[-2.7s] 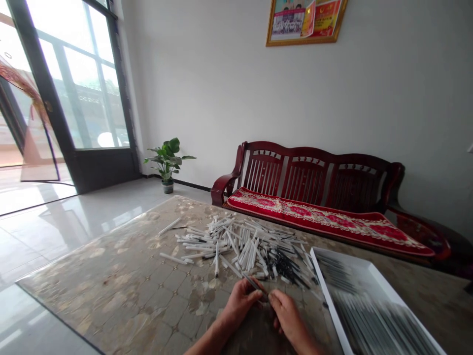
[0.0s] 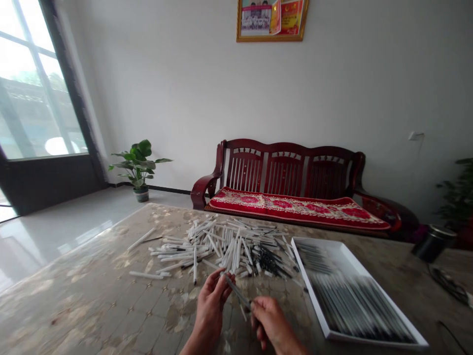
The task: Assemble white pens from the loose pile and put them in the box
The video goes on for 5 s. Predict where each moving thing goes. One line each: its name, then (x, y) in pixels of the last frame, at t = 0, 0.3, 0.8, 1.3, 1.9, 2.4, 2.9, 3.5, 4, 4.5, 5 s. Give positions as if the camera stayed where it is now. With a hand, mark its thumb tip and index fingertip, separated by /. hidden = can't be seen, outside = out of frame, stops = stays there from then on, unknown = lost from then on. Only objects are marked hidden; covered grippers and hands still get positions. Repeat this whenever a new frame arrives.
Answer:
white pen: (239, 294) (250, 289) (321, 257) hidden hidden hidden hidden hidden hidden hidden hidden
white pen: hidden hidden hidden hidden hidden hidden (228, 277) (230, 279) (235, 281) (235, 283) (244, 292)
thin black ink refill: hidden hidden hidden hidden hidden hidden hidden hidden (275, 271) (265, 282) (269, 286)
left hand: (227, 275)/(224, 270) (228, 274)/(229, 267) (228, 280)/(226, 275) (229, 279)/(228, 277) (228, 279)/(230, 278) (229, 281)/(230, 277) (229, 277)/(234, 279) (233, 285)/(234, 277) (233, 286)/(237, 278) (234, 286)/(238, 279) (239, 295)/(247, 288)
right hand: (246, 299)/(246, 313) (268, 302)/(264, 304) (333, 264)/(329, 264) (329, 259)/(322, 256) (253, 257)/(255, 257) (252, 260)/(253, 263) (249, 291)/(246, 292) (284, 274)/(281, 268) (284, 274)/(277, 274) (284, 287)/(273, 286) (292, 281)/(283, 289)

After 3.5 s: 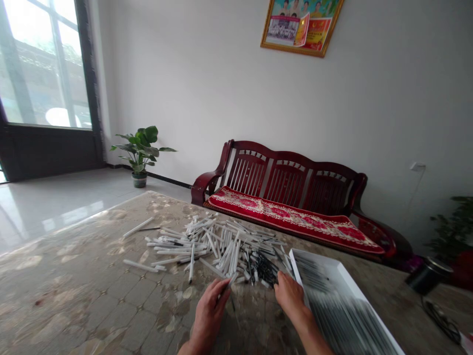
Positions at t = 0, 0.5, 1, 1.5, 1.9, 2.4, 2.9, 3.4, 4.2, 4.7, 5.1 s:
white pen: (228, 283) (231, 286) (232, 288) (241, 299) (240, 299) (236, 293) (234, 287) (236, 288) (239, 291) (241, 294) (243, 296)
thin black ink refill: hidden (272, 282) (263, 291) (268, 297) (268, 298) hidden hidden hidden hidden hidden hidden
left hand: (230, 290)/(231, 282) (229, 291)/(234, 283) (230, 292)/(235, 285) (235, 302)/(244, 295) (236, 303)/(244, 295) (235, 298)/(239, 291) (231, 291)/(235, 285) (232, 292)/(237, 286) (232, 295)/(238, 288) (234, 296)/(239, 291) (237, 299)/(241, 296)
right hand: (280, 285)/(277, 279) (282, 286)/(274, 285) (282, 300)/(270, 298) (292, 295)/(282, 302) (291, 296)/(280, 305) (278, 281)/(270, 276) (275, 285)/(268, 280) (263, 282)/(259, 280) (253, 289)/(249, 289) (252, 285)/(253, 297) (254, 288)/(254, 304)

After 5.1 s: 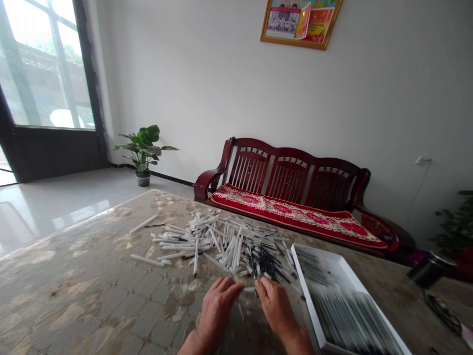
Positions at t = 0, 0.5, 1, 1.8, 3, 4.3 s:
white pen: (246, 289) (246, 290) (247, 292) (247, 294) (265, 283) (247, 286)
left hand: (240, 291)/(244, 288) (240, 291)/(245, 289) (241, 293)/(246, 292) (245, 297)/(249, 298) (239, 273)/(245, 270) (238, 273)/(232, 278)
right hand: (257, 281)/(257, 296) (258, 282)/(256, 295) (257, 284)/(258, 300) (254, 292)/(254, 308) (275, 292)/(268, 296) (266, 298)/(258, 290)

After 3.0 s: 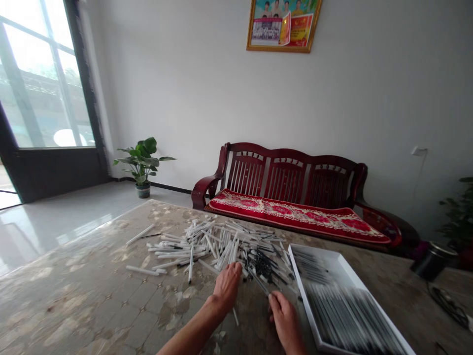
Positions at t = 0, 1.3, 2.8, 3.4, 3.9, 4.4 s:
white pen: (261, 285) (241, 289) (315, 260) hidden hidden hidden
left hand: (234, 277)/(240, 274) (231, 277)/(225, 283) (220, 273)/(220, 271) stops
right hand: (270, 294)/(265, 299) (259, 300)/(252, 292) (325, 263)/(319, 262) (308, 256)/(313, 260) (307, 258)/(310, 259) (324, 261)/(324, 256)

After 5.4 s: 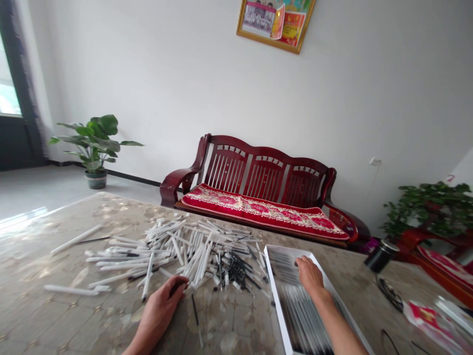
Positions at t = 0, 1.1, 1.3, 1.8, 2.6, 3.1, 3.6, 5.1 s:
white pen: hidden hidden hidden hidden hidden hidden (192, 284) (168, 281)
thin black ink refill: (196, 316) (196, 316) (196, 316) (196, 316) (196, 316) (196, 316) (196, 316) (201, 295)
left hand: (186, 284)/(187, 282) (186, 285)/(188, 283) (186, 284)/(188, 282) (186, 284)/(188, 283) (185, 284)/(188, 284) (185, 285)/(188, 285) (181, 290)/(196, 270) (177, 274)/(176, 280)
right hand: (303, 266)/(295, 265) (299, 267)/(294, 260) (288, 264)/(293, 259) (294, 265)/(297, 256) (288, 270)/(283, 260) (212, 266)/(215, 269) (201, 281)/(200, 295) (212, 305)/(202, 304)

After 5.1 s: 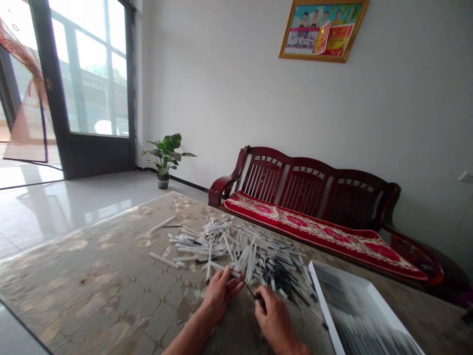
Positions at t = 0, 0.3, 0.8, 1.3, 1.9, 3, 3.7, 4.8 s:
white pen: (225, 270) (226, 271) (236, 279) (238, 264) (243, 263) (258, 272) (262, 273) (264, 276)
left hand: (232, 266)/(231, 271) (231, 268)/(231, 273) (250, 272)/(247, 279) (242, 259)/(243, 260) (248, 264)/(246, 262) (261, 272)/(260, 270) (267, 273)/(262, 272) (269, 274)/(264, 274)
right hand: (263, 304)/(254, 300) (265, 304)/(256, 302) (267, 300)/(259, 299) (275, 285)/(268, 283) (271, 289)/(263, 291) (279, 277)/(277, 274) (277, 279)/(274, 281) (277, 280)/(274, 287)

